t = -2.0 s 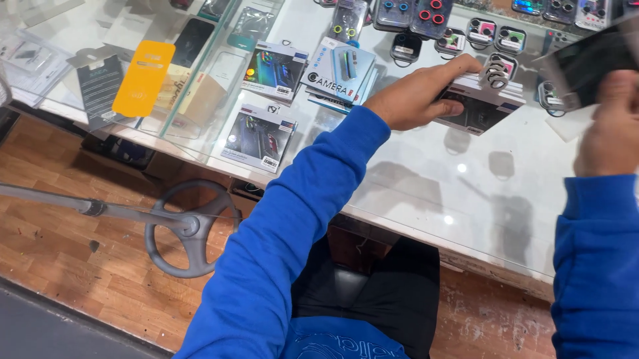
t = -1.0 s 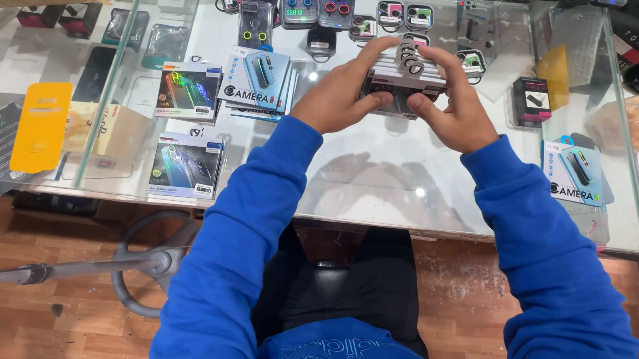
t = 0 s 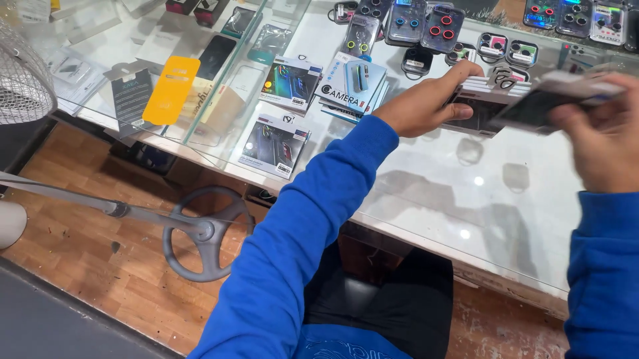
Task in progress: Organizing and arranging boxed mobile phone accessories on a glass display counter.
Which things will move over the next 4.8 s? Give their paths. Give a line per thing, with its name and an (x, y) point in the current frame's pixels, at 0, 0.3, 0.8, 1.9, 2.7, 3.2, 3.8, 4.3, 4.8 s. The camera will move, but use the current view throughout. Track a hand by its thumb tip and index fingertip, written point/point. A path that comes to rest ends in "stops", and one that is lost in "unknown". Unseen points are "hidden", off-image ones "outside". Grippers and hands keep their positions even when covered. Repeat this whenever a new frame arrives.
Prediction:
stack of lens protector boxes: (489, 102) (487, 105) (500, 111) (490, 103) (502, 114) (489, 115) (496, 117) (499, 144) (501, 123)
black lens protector box: (554, 103) (572, 85) hidden hidden hidden hidden hidden hidden hidden
left hand: (467, 113)/(476, 80) (470, 115)/(482, 83) (481, 120)/(492, 75) (469, 108)/(478, 77) (484, 121)/(496, 82) (484, 126)/(490, 86) (498, 123)/(497, 65) (508, 146)/(500, 117) (493, 130)/(487, 73)
right hand: (577, 104)/(619, 72) (580, 95)/(588, 79) (522, 129)/(530, 94) (583, 98)/(578, 90) (509, 126)/(533, 90) (498, 128)/(487, 102) (494, 130)/(484, 101) unknown

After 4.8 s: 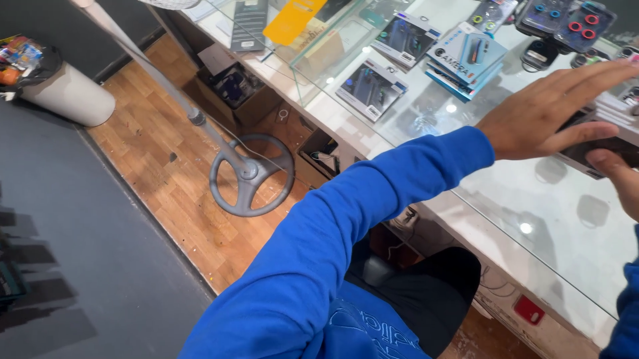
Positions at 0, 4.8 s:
beige cartoon-printed box: (318, 52) outside
left hand: (599, 137)/(622, 72) outside

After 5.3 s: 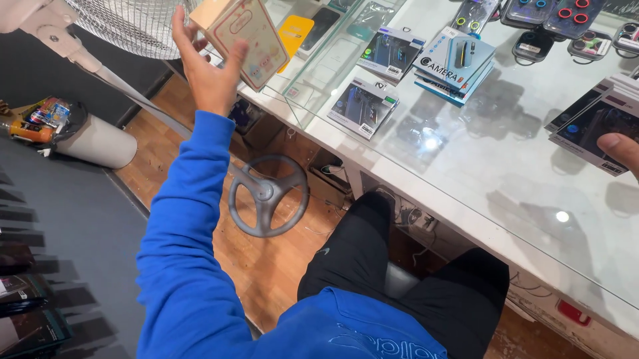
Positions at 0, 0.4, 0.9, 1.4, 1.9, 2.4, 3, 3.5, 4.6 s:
stack of lens protector boxes: hidden hidden (601, 125) (633, 125) (620, 123) (620, 118) (612, 115) (606, 122) (594, 138)
beige cartoon-printed box: (242, 40) (246, 30) (243, 26) (243, 26) (243, 26) (243, 26) (243, 26) (243, 26) (251, 31)
left hand: (245, 45)/(184, 11) (243, 32)/(196, 0) (291, 42)/(263, 21) outside (605, 133)/(613, 93) (604, 134)/outside (610, 137)/(637, 64) (615, 108)/(617, 10) (207, 17)/(202, 8)

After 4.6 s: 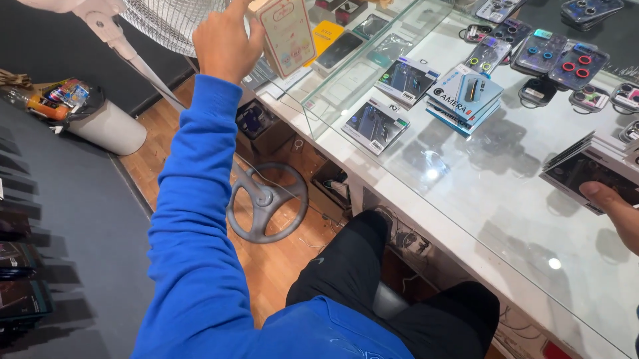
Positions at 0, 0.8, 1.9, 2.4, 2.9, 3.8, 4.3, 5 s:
stack of lens protector boxes: (594, 175) (599, 171) (605, 159) (593, 159) (601, 153) (605, 154) (589, 145) (602, 153)
black lens protector box: hidden hidden hidden (593, 172) outside hidden hidden hidden
black lens protector box: hidden hidden hidden hidden hidden (592, 165) outside hidden
left hand: (249, 15)/(246, 6) (374, 11)/(424, 23) (564, 167)/(612, 118) (549, 162)/(606, 118) (559, 151)/(593, 120) (567, 154)/(587, 123) (564, 141)/(578, 110) (570, 151)/(599, 112)
right hand: (584, 183)/(589, 169) (585, 184)/outside outside (616, 169)/outside outside (611, 170)/outside outside (611, 177)/outside

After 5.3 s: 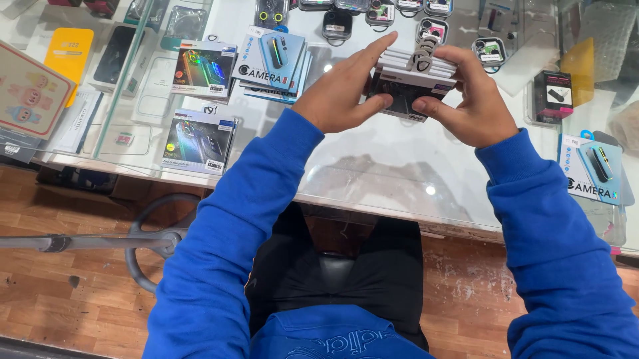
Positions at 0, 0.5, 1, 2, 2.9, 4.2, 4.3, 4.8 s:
black lens protector box: hidden hidden hidden (407, 96) (512, 25) hidden hidden hidden
left hand: (392, 99)/(396, 33) (411, 83)/(403, 33) (404, 77)/(408, 45) (388, 94)/(405, 53) (383, 82)/(402, 50) (404, 102)/(408, 36) (405, 102)/(411, 39) (387, 99)/(407, 45)
right hand: (418, 103)/(436, 55) (412, 103)/(428, 60) (413, 100)/(427, 57) (420, 98)/(433, 49) (516, 32)/(546, 7) (411, 104)/(429, 56) (412, 106)/(431, 56) (412, 104)/(432, 38)

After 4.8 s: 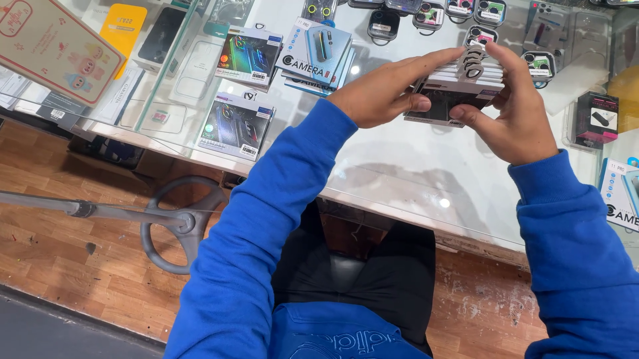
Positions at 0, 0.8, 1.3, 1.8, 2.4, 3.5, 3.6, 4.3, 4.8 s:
stack of lens protector boxes: (457, 90) (444, 82) (461, 89) stops
black lens protector box: (451, 105) (563, 55) hidden hidden hidden hidden hidden hidden hidden
left hand: (428, 103)/(460, 49) (420, 82)/(447, 48) (430, 89)/(453, 38) (445, 99)/(458, 34) (428, 98)/(450, 60) (432, 91)/(449, 54) (433, 91)/(450, 54) (446, 101)/(447, 62) (446, 102)/(447, 63)
right hand: (455, 110)/(486, 44) (592, 57)/(634, 18) (509, 83)/(495, 63) (450, 118)/(476, 74) (471, 106)/(495, 50) (515, 85)/(483, 49) (518, 91)/(485, 47) (452, 107)/(478, 60) (445, 111)/(483, 42)

